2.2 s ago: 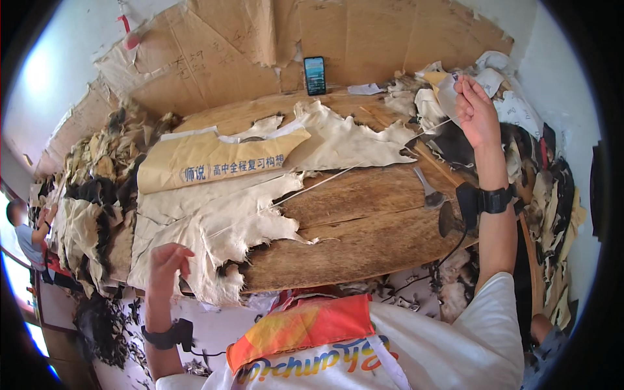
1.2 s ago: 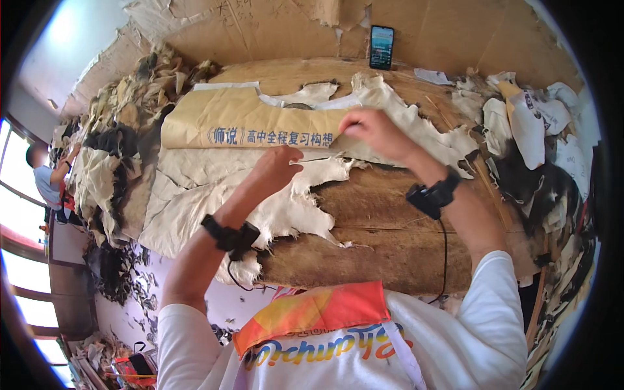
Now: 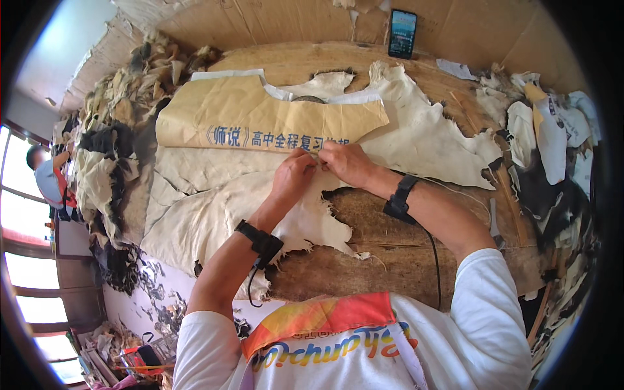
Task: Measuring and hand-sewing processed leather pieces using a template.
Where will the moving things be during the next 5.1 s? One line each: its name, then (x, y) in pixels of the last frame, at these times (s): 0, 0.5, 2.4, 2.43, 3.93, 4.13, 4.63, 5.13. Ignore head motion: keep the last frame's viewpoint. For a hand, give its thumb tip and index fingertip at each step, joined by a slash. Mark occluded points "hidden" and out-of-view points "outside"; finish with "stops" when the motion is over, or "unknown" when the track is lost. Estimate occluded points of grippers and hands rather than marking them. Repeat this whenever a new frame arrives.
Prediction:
white thread with sewing needle: (444, 185) (443, 186) (375, 167) (375, 168) (358, 174) (357, 172) (361, 171) (365, 171)
right hand: (325, 166)/(328, 164) (327, 171)/(330, 164) (336, 157)/(336, 154) (336, 156)/(336, 154) (317, 170)/(321, 153) (318, 170)/(321, 153) stops

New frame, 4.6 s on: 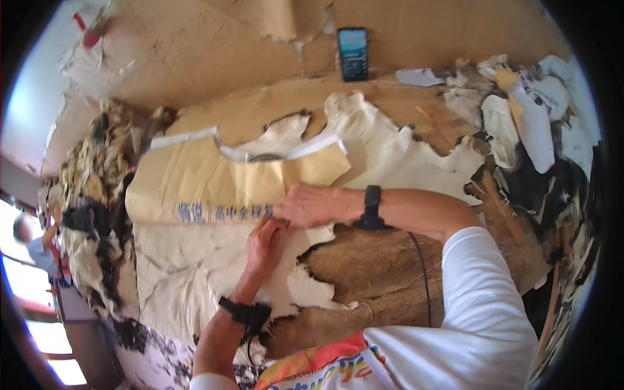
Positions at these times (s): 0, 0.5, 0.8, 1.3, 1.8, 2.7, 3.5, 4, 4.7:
white thread with sewing needle: (334, 220) (338, 220) hidden hidden hidden hidden (368, 231) (391, 237) (309, 270)
right hand: (290, 227)/(289, 211) (292, 225)/(290, 208) (292, 226)/(291, 215) (291, 218)/(276, 205) (287, 235)/(291, 232) (289, 234)/(289, 231) (401, 210)/(402, 217) (434, 222)/(436, 221) (325, 290)/(329, 291)

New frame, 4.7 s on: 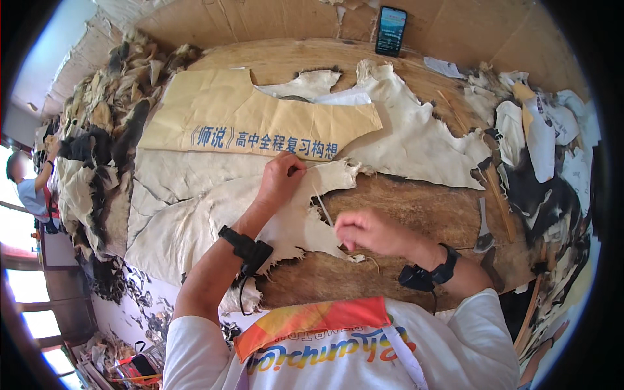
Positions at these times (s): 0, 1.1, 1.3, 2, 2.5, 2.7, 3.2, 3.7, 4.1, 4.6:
white thread with sewing needle: (325, 211) (301, 179) (308, 174) (325, 216) (306, 193) (303, 161) (323, 212) (304, 225) (307, 198) (321, 208)
left hand: (303, 171)/(301, 168) (308, 171)/(310, 176) (300, 149)/(306, 156) (302, 165)/(302, 165) (301, 159)/(303, 162) (303, 153)/(308, 159) (297, 169)/(295, 165) (295, 165)/(296, 163) (299, 172)/(291, 163) (301, 166)/(299, 163)
right hand: (339, 233)/(341, 236) (314, 152)/(316, 154) (330, 185)/(336, 189) (339, 237)/(342, 238) (314, 209)/(317, 211) (326, 152)/(329, 156) (340, 235)/(344, 236) (299, 221)/(305, 222) (324, 208)/(330, 210) (335, 234)/(341, 236)

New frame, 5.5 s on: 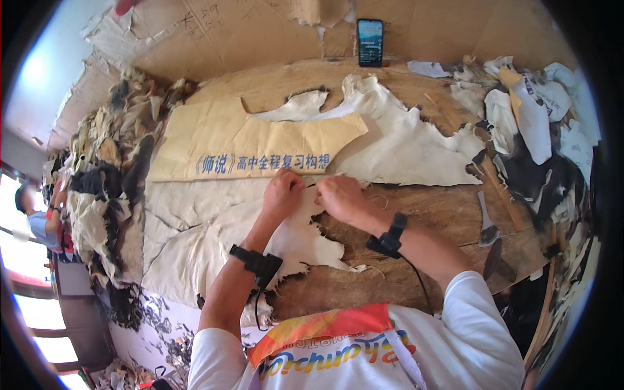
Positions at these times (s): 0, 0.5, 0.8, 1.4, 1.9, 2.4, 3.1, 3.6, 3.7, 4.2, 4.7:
white thread with sewing needle: (314, 193) (301, 185) (301, 200) (549, 336) hidden hidden hidden hidden hidden hidden hidden
right hand: (320, 195)/(325, 195) (301, 180)/(304, 191) (299, 192)/(305, 203) unknown

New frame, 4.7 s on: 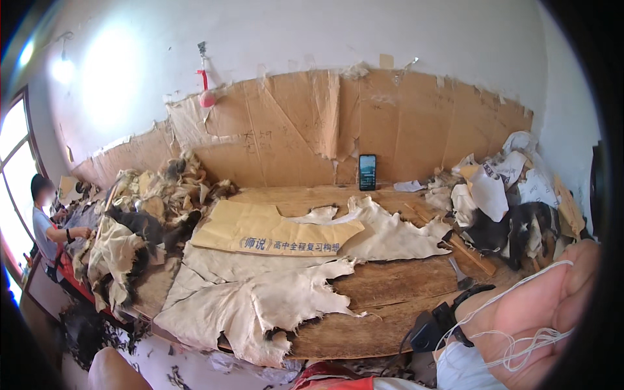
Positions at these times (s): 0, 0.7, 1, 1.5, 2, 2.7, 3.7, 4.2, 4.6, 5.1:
white thread with sewing needle: (517, 339) (359, 305) (321, 288) (273, 310) (287, 300) (277, 299) (263, 319) (275, 312) (266, 311) (267, 314)
left hand: (104, 338)/(95, 310) (123, 332)/(119, 308) (118, 326)/(117, 301) (280, 313)/(283, 306) (298, 316)/(292, 297) (248, 313)/(253, 319) (167, 312)/(173, 312) (166, 320)/(169, 320) (157, 319)/(162, 322) (143, 317)/(147, 318)
right hand: (559, 267)/(544, 283) (337, 257)/(341, 266) (311, 260)/(314, 273) (265, 290)/(265, 297) (277, 277)/(270, 284) (311, 266)/(306, 273) (371, 271)/(369, 269) (392, 241)/(389, 238) (422, 241)/(419, 232) (446, 240)/(443, 233)

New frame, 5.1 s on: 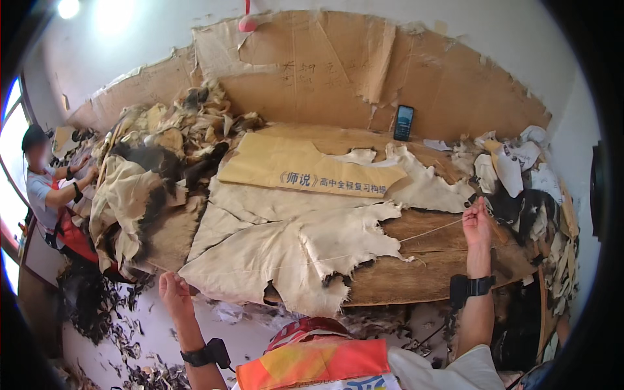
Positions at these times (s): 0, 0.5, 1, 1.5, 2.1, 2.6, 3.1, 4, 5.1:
white thread with sewing needle: (331, 258) (330, 259) (463, 245) (341, 227) (314, 246) (313, 248) (310, 247) (323, 238) (334, 222)
left hand: (165, 273)/(170, 274) (147, 285)/(150, 283) (278, 270)/(275, 247) (276, 231)/(275, 222) (281, 235)/(276, 228) (274, 232)/(274, 230) stops
right hand: (481, 203)/(479, 196) (472, 194)/(470, 187) (545, 115)/(544, 107) (295, 214)/(294, 211) (284, 233)/(284, 226) (282, 229)/(283, 226) (282, 231)/(283, 225) (289, 217)/(284, 217) (290, 221)/(289, 222)

